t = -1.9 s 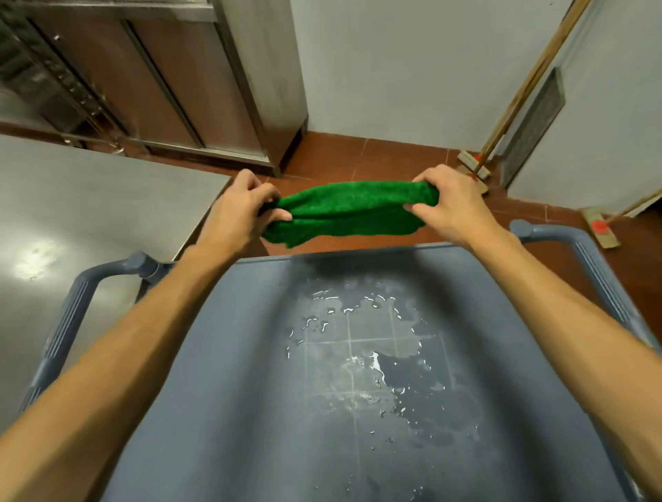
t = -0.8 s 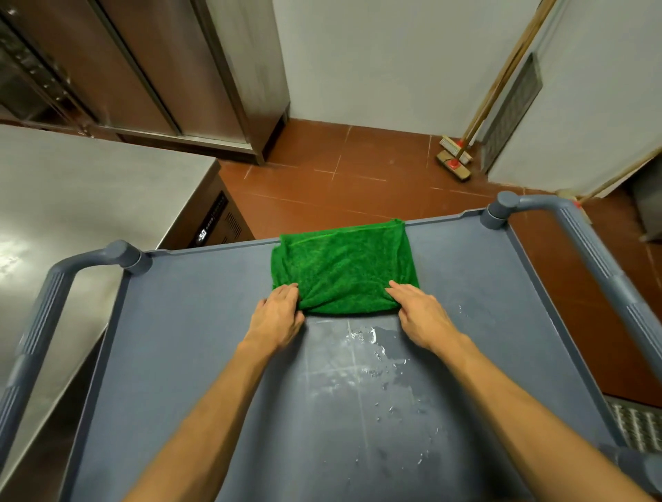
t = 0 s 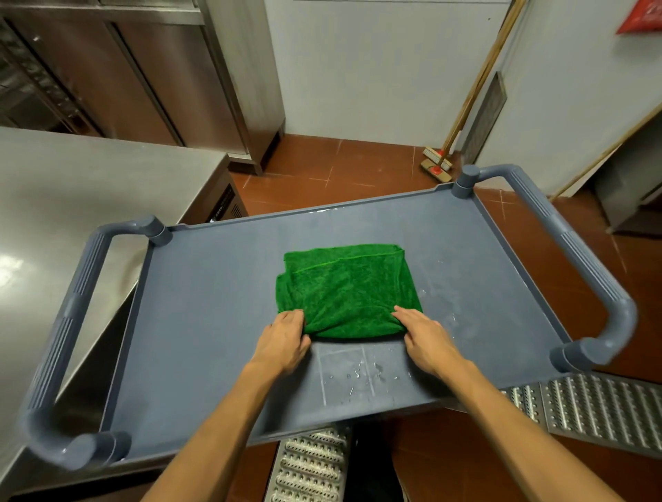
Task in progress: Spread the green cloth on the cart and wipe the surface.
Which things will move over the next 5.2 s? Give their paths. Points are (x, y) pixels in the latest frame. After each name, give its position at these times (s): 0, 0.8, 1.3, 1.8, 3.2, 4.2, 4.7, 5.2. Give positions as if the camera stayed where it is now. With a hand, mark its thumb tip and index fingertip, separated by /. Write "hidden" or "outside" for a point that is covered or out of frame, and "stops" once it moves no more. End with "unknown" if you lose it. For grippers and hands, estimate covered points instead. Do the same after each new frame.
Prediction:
green cloth: (348, 293) (356, 361) (355, 426) (353, 365) (418, 180) (422, 225) (431, 262) (440, 308)
left hand: (305, 334)/(299, 328) (313, 403)/(300, 401) (309, 402)/(298, 404) (323, 397)/(317, 380) (374, 194)/(381, 182) (383, 246)/(392, 225) (390, 283)/(397, 264) (397, 331)/(402, 309)
right hand: (411, 331)/(393, 307) (432, 380)/(421, 364) (441, 382)/(444, 399) (410, 393)/(393, 369) (460, 175)/(455, 176) (486, 249)/(464, 225) (505, 291)/(481, 263) (522, 341)/(495, 313)

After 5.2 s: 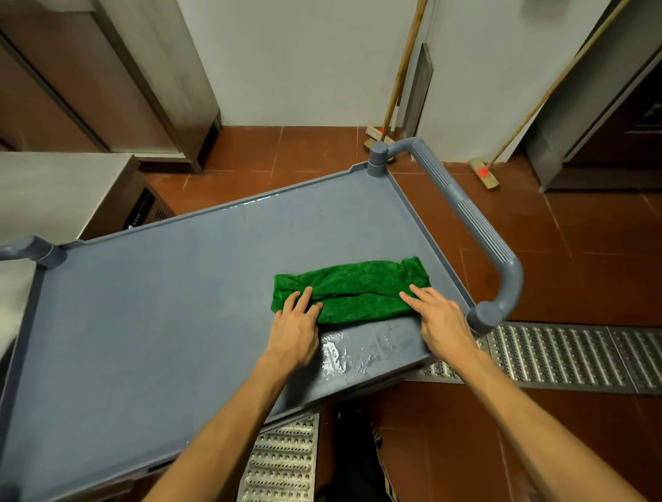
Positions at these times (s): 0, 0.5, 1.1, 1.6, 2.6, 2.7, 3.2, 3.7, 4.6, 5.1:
green cloth: (352, 292) (350, 334) (307, 374) (248, 398) (276, 348) (268, 352) (253, 358) (127, 418) (155, 425) (305, 358)
left hand: (310, 322)/(317, 298) (305, 371)/(314, 347) (255, 424)/(273, 394) (189, 452)/(205, 418) (209, 351)/(218, 350) (191, 373)/(194, 366) (72, 419)/(56, 409) (50, 430)/(44, 411) (53, 433)/(69, 415) (58, 429)/(66, 419)
right hand: (430, 313)/(405, 288) (429, 347)/(405, 329) (376, 376)/(356, 361) (310, 394)/(291, 383) (317, 355)/(301, 320) (307, 358)/(292, 323) (266, 371)/(250, 339) (130, 432)/(104, 404) (162, 440)/(146, 404) (323, 370)/(310, 333)

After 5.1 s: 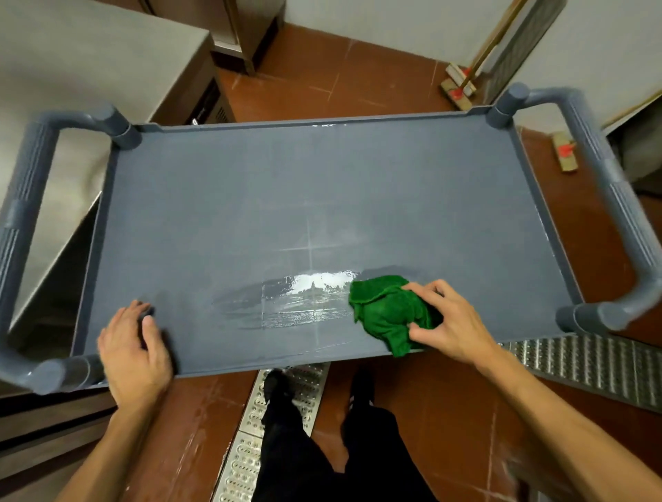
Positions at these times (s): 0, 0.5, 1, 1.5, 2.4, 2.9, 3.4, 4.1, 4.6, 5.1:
green cloth: (393, 312) (428, 301) (475, 305) (483, 296) (426, 289) (346, 284) (227, 308) (325, 304) (540, 288) (509, 305)
left hand: (147, 320)/(148, 310) (235, 306)/(232, 289) (429, 291)/(427, 275) (458, 265)/(464, 279) (202, 310)/(202, 298) (193, 308)/(195, 294) (172, 312)/(181, 286) (286, 284)/(290, 257) (378, 310)/(374, 285) (362, 322)/(361, 298)
right hand: (411, 328)/(403, 288) (438, 292)/(440, 274) (475, 275)/(473, 286) (492, 275)/(480, 265) (406, 267)/(433, 256) (317, 274)/(346, 256) (182, 322)/(196, 290) (321, 301)/(324, 265) (544, 279)/(561, 250) (505, 293)/(521, 271)

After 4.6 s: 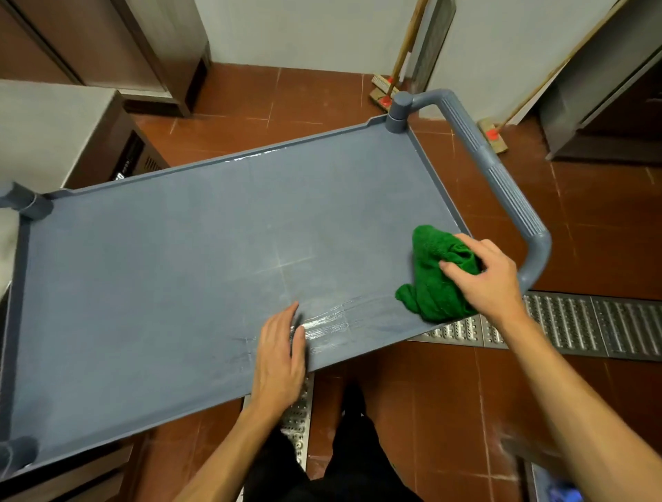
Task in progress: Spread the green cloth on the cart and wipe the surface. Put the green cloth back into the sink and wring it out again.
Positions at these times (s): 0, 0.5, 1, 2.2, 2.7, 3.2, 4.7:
green cloth: (442, 274) (430, 294) (361, 326) (139, 428) (105, 476) outside hidden
left hand: (298, 327)/(296, 303) (285, 342)/(285, 319) (246, 347)/(247, 323) (81, 428)/(108, 393) (12, 478)/(67, 413) outside unknown
right hand: (444, 265)/(451, 236) (422, 284)/(436, 259) (350, 314)/(368, 311) (136, 400)/(141, 402) (77, 442)/(104, 448) outside unknown

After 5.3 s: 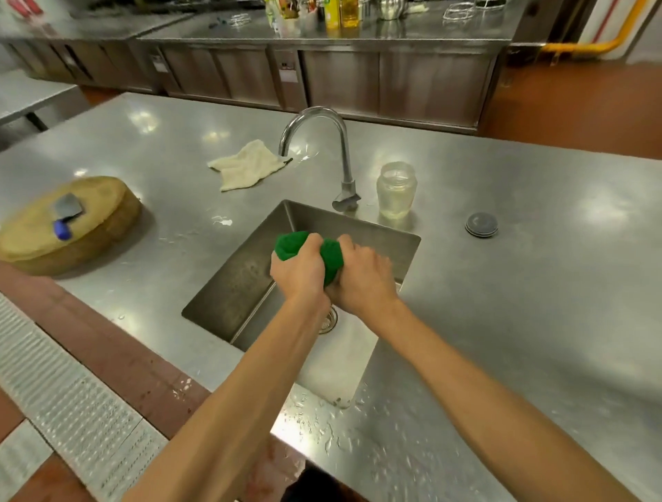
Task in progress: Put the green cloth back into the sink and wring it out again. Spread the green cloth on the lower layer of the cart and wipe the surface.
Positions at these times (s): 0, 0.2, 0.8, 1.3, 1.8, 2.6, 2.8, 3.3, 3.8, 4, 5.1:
green cloth: (313, 256) (314, 234) (306, 221) (307, 214) (304, 210) (305, 233) (332, 239) (525, 458) hidden hidden hidden
left hand: (319, 240)/(308, 241) (323, 217)/(311, 213) (298, 202)/(312, 208) (322, 187)/(309, 201) (312, 188)/(306, 176) (316, 217)/(315, 205) (326, 217)/(353, 203) (537, 437)/(559, 415) unknown
right hand: (322, 274)/(339, 255) (308, 261)/(314, 258) (320, 251)/(320, 191) (318, 229)/(330, 203) (295, 236)/(298, 227) (283, 255)/(298, 243) (308, 248)/(339, 235) (566, 492)/(592, 473) unknown

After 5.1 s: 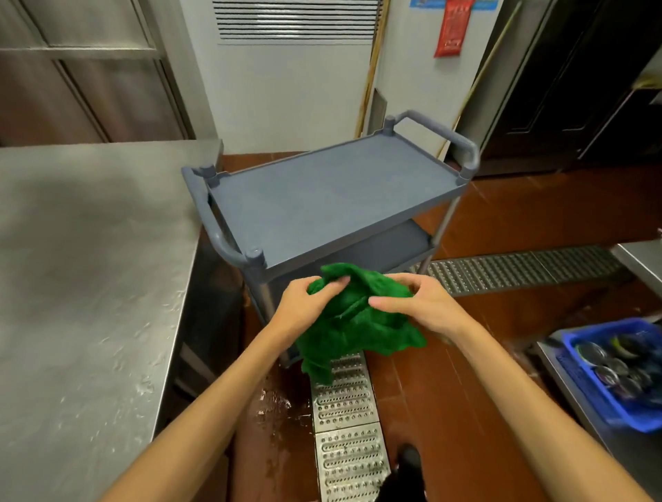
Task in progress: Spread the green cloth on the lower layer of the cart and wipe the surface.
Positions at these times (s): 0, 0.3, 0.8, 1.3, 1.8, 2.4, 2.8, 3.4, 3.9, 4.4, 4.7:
green cloth: (354, 319) (378, 277) (411, 259) (354, 260) (349, 285) (334, 272) (316, 243) (278, 241) (280, 247) (291, 257) (302, 268)
left hand: (349, 279)/(341, 293) (346, 239)/(354, 264) (385, 249)/(386, 239) (332, 252)/(333, 256) (312, 278)/(328, 281) (302, 262)/(318, 263) (296, 230)/(303, 232) (257, 250)/(260, 244) (260, 267)/(259, 257) (272, 281)/(270, 273) (282, 294)/(281, 287)
right hand: (372, 301)/(371, 286) (407, 254)/(417, 270) (395, 237)/(398, 243) (381, 249)/(384, 246) (358, 275)/(354, 280) (341, 256)/(345, 258) (322, 216)/(320, 219) (297, 242)/(293, 233) (307, 246)/(295, 242) (318, 256)/(307, 253) (328, 268)/(319, 262)

